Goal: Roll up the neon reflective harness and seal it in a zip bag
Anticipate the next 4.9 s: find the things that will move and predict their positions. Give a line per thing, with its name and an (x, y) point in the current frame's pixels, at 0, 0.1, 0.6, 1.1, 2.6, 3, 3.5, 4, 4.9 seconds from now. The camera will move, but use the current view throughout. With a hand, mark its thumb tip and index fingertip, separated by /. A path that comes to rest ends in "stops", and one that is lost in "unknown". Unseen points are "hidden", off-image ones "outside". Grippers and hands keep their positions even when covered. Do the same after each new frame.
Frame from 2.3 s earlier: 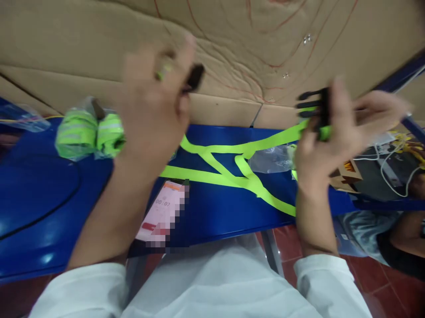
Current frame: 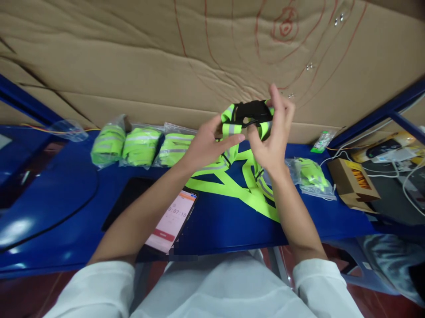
neon reflective harness: (240, 159) (240, 159) (236, 159) (236, 160) (241, 160) (239, 163) (242, 161) (245, 161) (250, 167)
left hand: (247, 135)/(240, 111) (243, 129)/(239, 117) (233, 113)/(236, 133) (235, 121)/(241, 131) (251, 168)/(248, 158) (245, 170)/(241, 161) (255, 172)/(254, 163) (254, 169)/(252, 158) (253, 183)/(256, 168)
right hand: (254, 125)/(271, 83) (252, 126)/(269, 80) (246, 119)/(229, 123) (249, 116)/(235, 121) (250, 120)/(248, 121) (226, 162)/(222, 132) (237, 135)/(241, 142) (249, 125)/(247, 135) (252, 126)/(258, 138)

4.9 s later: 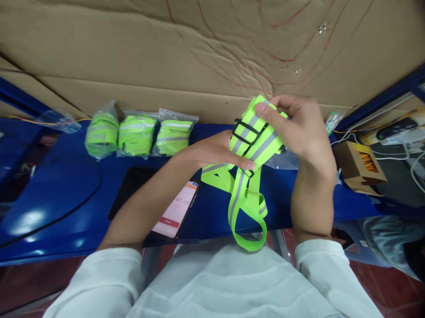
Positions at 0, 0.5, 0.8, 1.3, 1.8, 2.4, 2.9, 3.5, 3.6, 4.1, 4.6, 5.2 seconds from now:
neon reflective harness: (252, 152) (253, 151) (241, 150) (237, 146) (251, 136) (237, 142) (232, 144) (238, 140) (238, 138) (244, 144) (254, 142) (235, 147)
left hand: (256, 169)/(258, 153) (253, 171)/(252, 156) (250, 161)/(246, 146) (249, 157)/(245, 143) (253, 157)/(246, 164) (245, 156)/(244, 156) (249, 148)/(245, 147) (248, 158)/(249, 158) (248, 159)/(251, 157) (247, 173)/(255, 165) (254, 171)/(258, 161) (248, 158)/(243, 148)
right hand: (254, 104)/(261, 119) (257, 108)/(257, 121) (237, 103)/(234, 118) (224, 130)/(227, 112) (254, 104)/(252, 117) (241, 96)/(230, 117) unknown

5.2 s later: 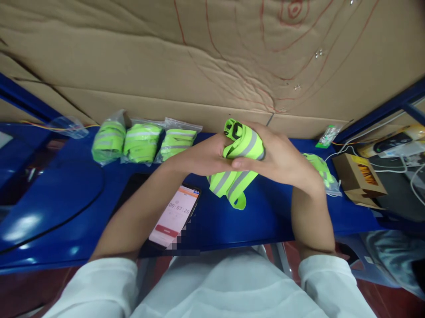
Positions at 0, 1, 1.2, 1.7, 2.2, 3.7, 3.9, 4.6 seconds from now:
neon reflective harness: (239, 157) (266, 141) (265, 137) (255, 146) (254, 142) (243, 144) (244, 142) (240, 145)
left hand: (251, 169)/(246, 158) (247, 141)/(246, 150) (252, 147)/(254, 139) unknown
right hand: (234, 156)/(233, 127) (277, 122)/(273, 119) (274, 124)/(270, 121) (254, 133)/(252, 128) (256, 121)/(255, 120) (255, 116)/(248, 130) (257, 112)/(247, 127) (253, 122)/(241, 130)

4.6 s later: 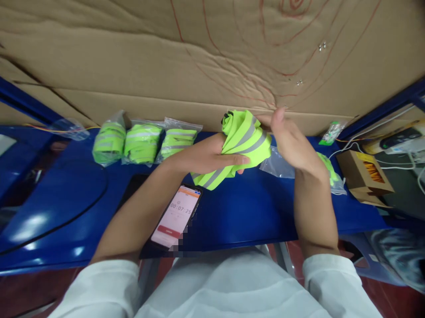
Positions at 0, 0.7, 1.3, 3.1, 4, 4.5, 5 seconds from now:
neon reflective harness: (240, 145) (254, 132) (237, 138) (226, 112) (237, 156) (236, 159) (237, 160)
clear zip bag: (278, 164) (278, 164) (278, 164) (283, 162) (239, 129) (236, 128) (240, 126)
left hand: (253, 163)/(245, 168) (250, 169)/(250, 171) (248, 165)/(250, 168) (233, 123)/(224, 104) (244, 158)/(244, 151) (240, 159)/(242, 147) (241, 162)/(244, 144)
right hand: (254, 121)/(242, 129) (262, 114)/(251, 117) (240, 130)/(235, 117) (269, 144)/(279, 151) (249, 129)/(247, 129) (247, 132)/(243, 136) (247, 134)/(241, 138)

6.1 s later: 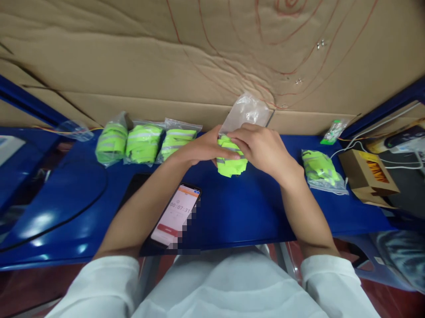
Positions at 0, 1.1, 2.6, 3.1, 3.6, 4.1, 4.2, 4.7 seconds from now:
neon reflective harness: (232, 155) (225, 128) (226, 132) (216, 117) (218, 120) (227, 122) (228, 132) (235, 149)
clear zip bag: (247, 116) (263, 95) (223, 88) (220, 81) (222, 93) (227, 116) (227, 128) (242, 135)
left hand: (241, 157)/(238, 134) (235, 134)/(223, 121) (231, 133)/(222, 125) (222, 111)/(212, 107) (223, 119)/(213, 118) (227, 111)/(214, 125) (228, 111)/(214, 126) (236, 150)/(228, 119)

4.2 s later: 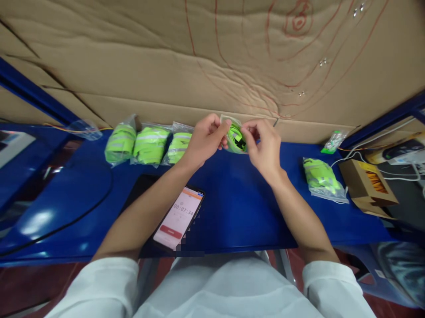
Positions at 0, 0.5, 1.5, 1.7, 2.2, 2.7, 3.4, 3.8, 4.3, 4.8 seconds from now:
neon reflective harness: (235, 138) (243, 154) (238, 155) (233, 149) (225, 154) (227, 152) (228, 149) (225, 151) (229, 153) (234, 158)
clear zip bag: (234, 133) (251, 141) (243, 140) (238, 136) (233, 135) (233, 129) (232, 130) (231, 131) (234, 135) (237, 144)
left hand: (237, 118)/(223, 131) (246, 155)/(239, 125) (227, 116)/(232, 121) (227, 113)/(231, 119) (218, 104)/(215, 106) (207, 93)/(202, 100) (219, 102)/(212, 105) (221, 102)/(214, 108) (224, 107)/(219, 113) (237, 119)/(228, 124)
right hand: (244, 128)/(242, 132) (264, 120)/(261, 128) (272, 130)/(272, 131) (271, 134)/(271, 132) (273, 133)/(274, 127) (276, 124)/(276, 123) (269, 122)/(270, 125) (265, 128)/(265, 130) (261, 135)/(262, 136) (258, 137)/(261, 140)

